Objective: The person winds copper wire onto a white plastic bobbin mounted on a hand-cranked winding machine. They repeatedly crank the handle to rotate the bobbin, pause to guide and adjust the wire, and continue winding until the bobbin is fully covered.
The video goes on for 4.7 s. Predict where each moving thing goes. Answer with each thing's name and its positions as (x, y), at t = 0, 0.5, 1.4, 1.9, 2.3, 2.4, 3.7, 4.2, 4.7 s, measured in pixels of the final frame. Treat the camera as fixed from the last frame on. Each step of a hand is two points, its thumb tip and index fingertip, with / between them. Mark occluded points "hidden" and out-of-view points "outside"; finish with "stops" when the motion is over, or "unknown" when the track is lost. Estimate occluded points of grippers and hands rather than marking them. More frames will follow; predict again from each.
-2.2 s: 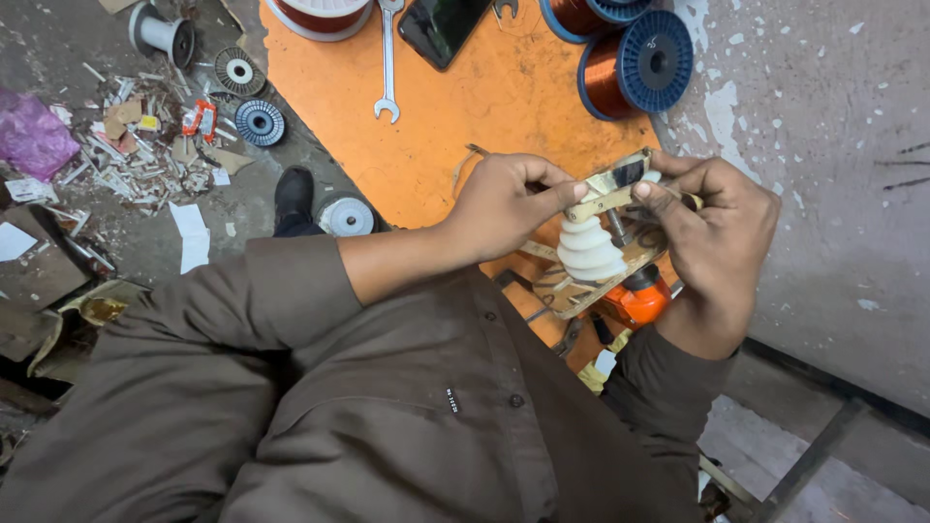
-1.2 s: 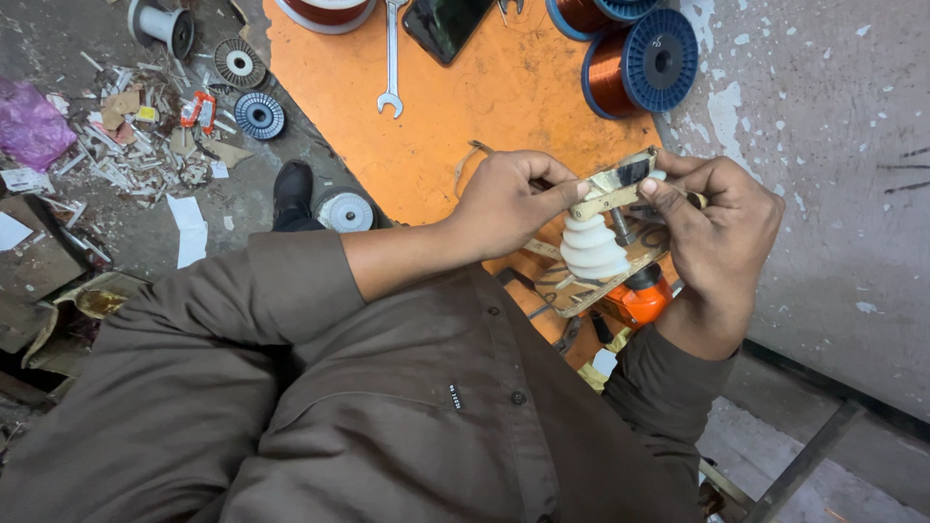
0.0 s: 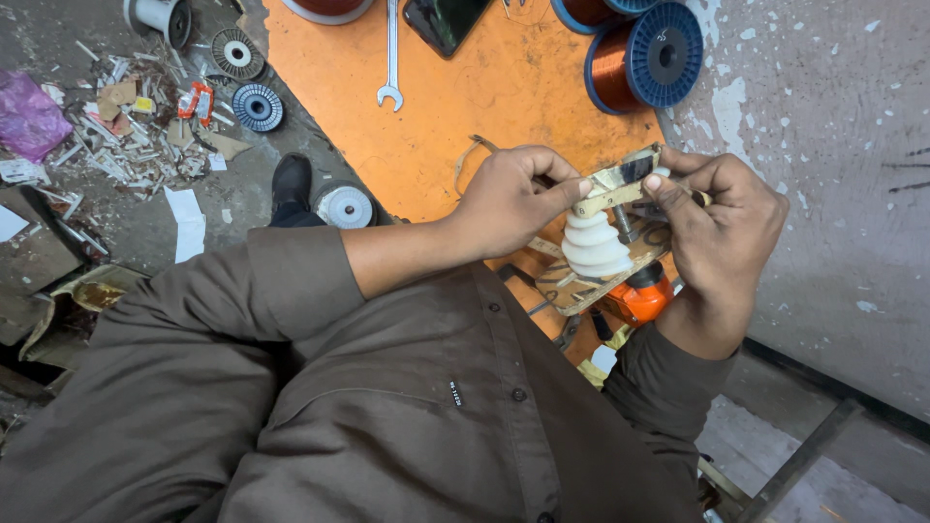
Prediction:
beige measuring tape with black patch: (618, 179) (617, 178) (616, 176) (617, 177) (622, 175) (622, 176) (638, 171) (641, 186) (626, 180)
white stepped bobbin on wooden bar: (604, 253) (604, 252) (609, 245) (608, 237) (613, 237) (614, 236) (602, 254) (618, 255) (606, 249)
left hand: (586, 189)/(574, 191) (584, 188)/(574, 191) (628, 260)/(609, 200) (624, 255)/(591, 191) (625, 255)/(587, 202) (621, 259)/(585, 205) (605, 186)/(590, 192) (619, 204)/(613, 206) (586, 187)/(581, 190)
right hand: (656, 170)/(672, 187) (654, 170)/(670, 187) (648, 180)/(680, 195) (648, 184)/(684, 191) (650, 184)/(686, 190) (651, 185)/(683, 191) (642, 203)/(679, 204) (667, 202)/(691, 213) (657, 184)/(693, 206)

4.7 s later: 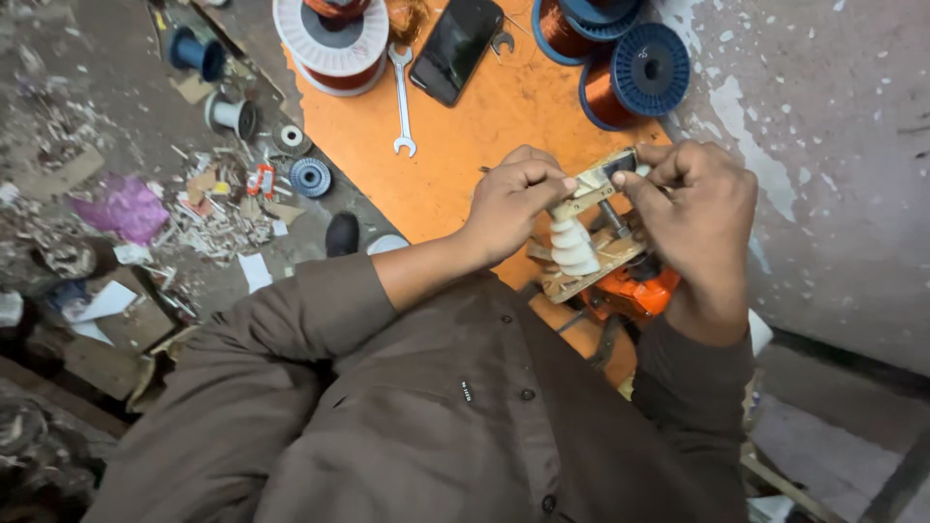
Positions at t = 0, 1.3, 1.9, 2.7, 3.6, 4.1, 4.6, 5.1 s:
beige measuring tape with black patch: (599, 179) (599, 179) (594, 180) (596, 173) (594, 175) (598, 175) (600, 175) (619, 181)
left hand: (565, 190)/(564, 196) (599, 275)/(583, 252) (544, 205)/(547, 174) (567, 189)/(563, 180) (595, 226)/(570, 179) (570, 189)/(563, 183) (572, 190)/(565, 184) (556, 213)/(560, 200)
right hand: (626, 177)/(662, 191) (621, 180)/(656, 193) (624, 174)/(657, 196) (637, 163)/(662, 184) (633, 165)/(663, 182) (634, 165)/(662, 184) (637, 165)/(663, 181) (648, 177)/(679, 184)

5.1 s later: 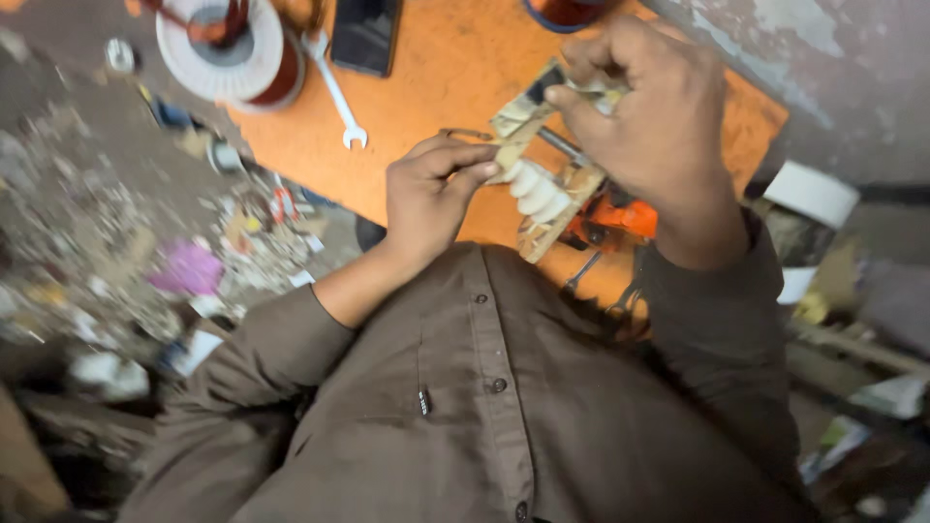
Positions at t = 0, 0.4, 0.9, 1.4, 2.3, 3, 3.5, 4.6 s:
beige measuring tape with black patch: (526, 113) (531, 120) (532, 108) (537, 112) hidden (435, 21) stops
white stepped bobbin on wooden bar: (559, 182) (588, 159) (580, 147) (585, 149) (558, 132) (572, 132) (578, 133) (577, 145)
small steel wrench: hidden hidden (630, 268) (630, 268) (607, 248) (601, 274) (553, 214) (647, 177)
left hand: (492, 169)/(491, 153) (501, 173)/(498, 161) (501, 166)/(497, 155) (504, 169)/(503, 154) (362, 79)/(363, 48) (535, 235)/(577, 168) (565, 236)/(576, 181) (543, 232)/(578, 174)
right hand: (563, 90)/(598, 84) (589, 238)/(595, 246) (582, 194)/(563, 204) (589, 198)/(565, 187) (587, 267)/(596, 277) (595, 300)/(597, 308) (552, 240)/(559, 244) (684, 181)/(663, 176)

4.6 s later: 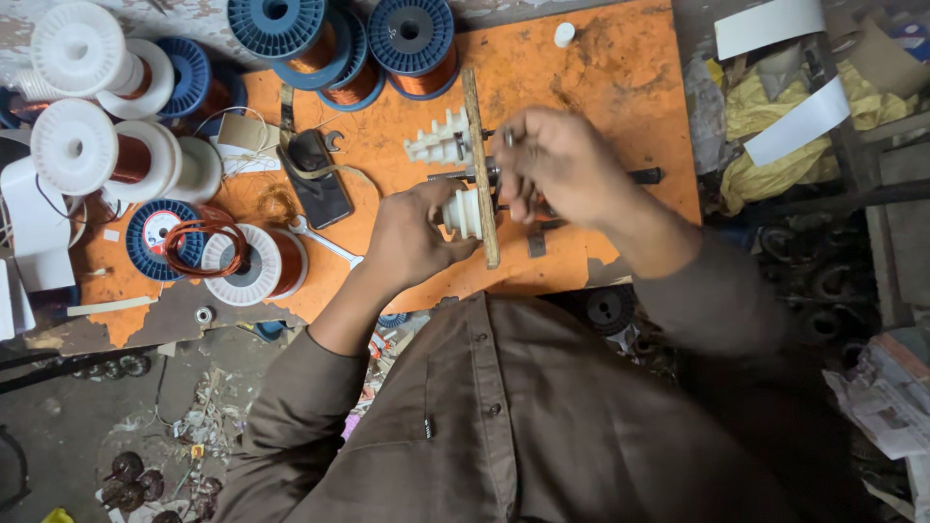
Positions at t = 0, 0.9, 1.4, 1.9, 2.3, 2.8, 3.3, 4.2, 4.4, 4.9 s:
white stepped bobbin on wooden bar: (465, 171) (488, 175) (478, 172) (479, 155) (464, 168) (474, 162) (456, 160) stops
small steel wrench: (511, 160) hidden hidden (465, 187) stops
left hand: (473, 244)/(466, 190) (426, 220)/(428, 210) (494, 247)/(474, 188) (489, 251)/(477, 206) (467, 231)/(453, 247) (478, 172)/(475, 181) (467, 194)/(468, 195) (464, 185)/(459, 189) (461, 173)/(459, 191) (488, 220)/(460, 191)
right hand: (506, 150)/(503, 155) (514, 272)/(518, 256) (552, 274)/(555, 257) (598, 321)/(598, 318) (509, 231)/(506, 233) (523, 233)/(503, 223) (521, 258)/(504, 251) (517, 265)/(502, 256) (515, 277)/(501, 268) (518, 278)/(510, 273)

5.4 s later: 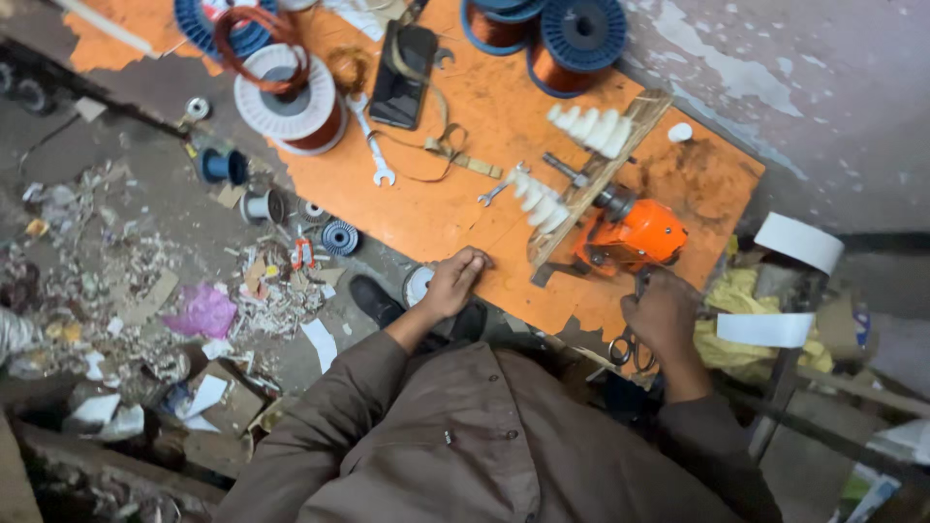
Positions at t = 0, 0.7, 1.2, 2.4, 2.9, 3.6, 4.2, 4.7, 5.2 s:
white stepped bobbin on wooden bar: (584, 171) (567, 168) (558, 174) (576, 151) (587, 150) (573, 161) (581, 153) (583, 151) (579, 159)
orange crank with black handle: (647, 280) (768, 236) (724, 302) (735, 197) (715, 220) (710, 309) (771, 211) (763, 194) (760, 200)
right hand: (632, 297)/(648, 289) (791, 253)/(795, 229) (761, 326)/(741, 304) (736, 219)/(731, 205) (704, 233)/(712, 211) (736, 320)/(722, 303) (767, 239)/(766, 219) (757, 220)/(764, 210) (756, 227)/(760, 210)

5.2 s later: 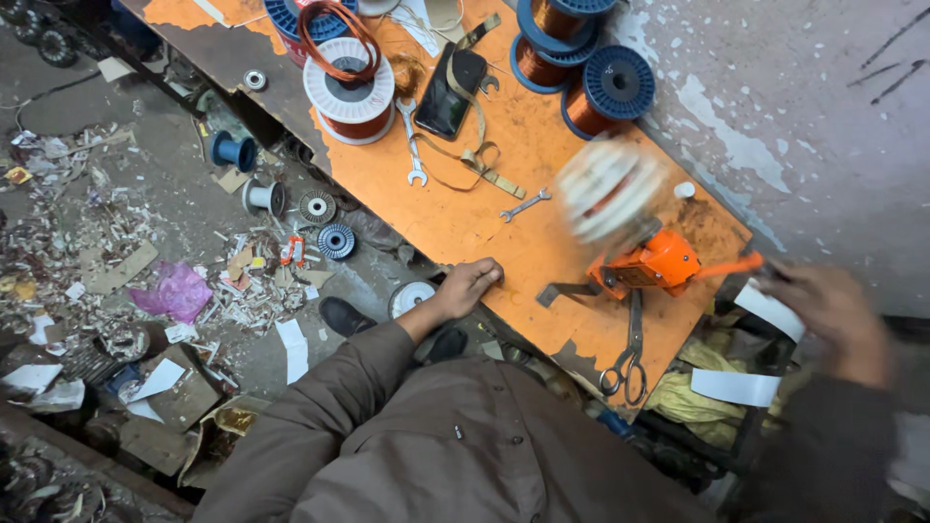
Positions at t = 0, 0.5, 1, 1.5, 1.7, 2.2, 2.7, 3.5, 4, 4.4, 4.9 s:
white stepped bobbin on wooden bar: (609, 192) (609, 188) (605, 186) (607, 193) (615, 192) (602, 197) (613, 194) (627, 209) stops
orange crank with black handle: (757, 263) (761, 275) (749, 306) (662, 359) (749, 316) (649, 290) (632, 308) (671, 332) stops
left hand: (497, 272)/(496, 277) (496, 274)/(495, 279) (494, 273)/(493, 279) (495, 273)/(493, 277) (497, 272)/(494, 276) (495, 265)/(493, 271) (493, 261)/(491, 273) (430, 274)/(415, 273) (443, 53)/(435, 53) (428, 30)/(420, 39) (405, 20)/(401, 4)
right hand: (748, 288)/(752, 274) (747, 303)/(749, 288) (752, 331)/(749, 311) (665, 378)/(661, 361) (746, 335)/(743, 320) (644, 301)/(654, 296) (621, 315)/(638, 304) (659, 316)/(680, 303) (679, 248)/(689, 241) (672, 244)/(678, 239) (673, 245)/(676, 240)

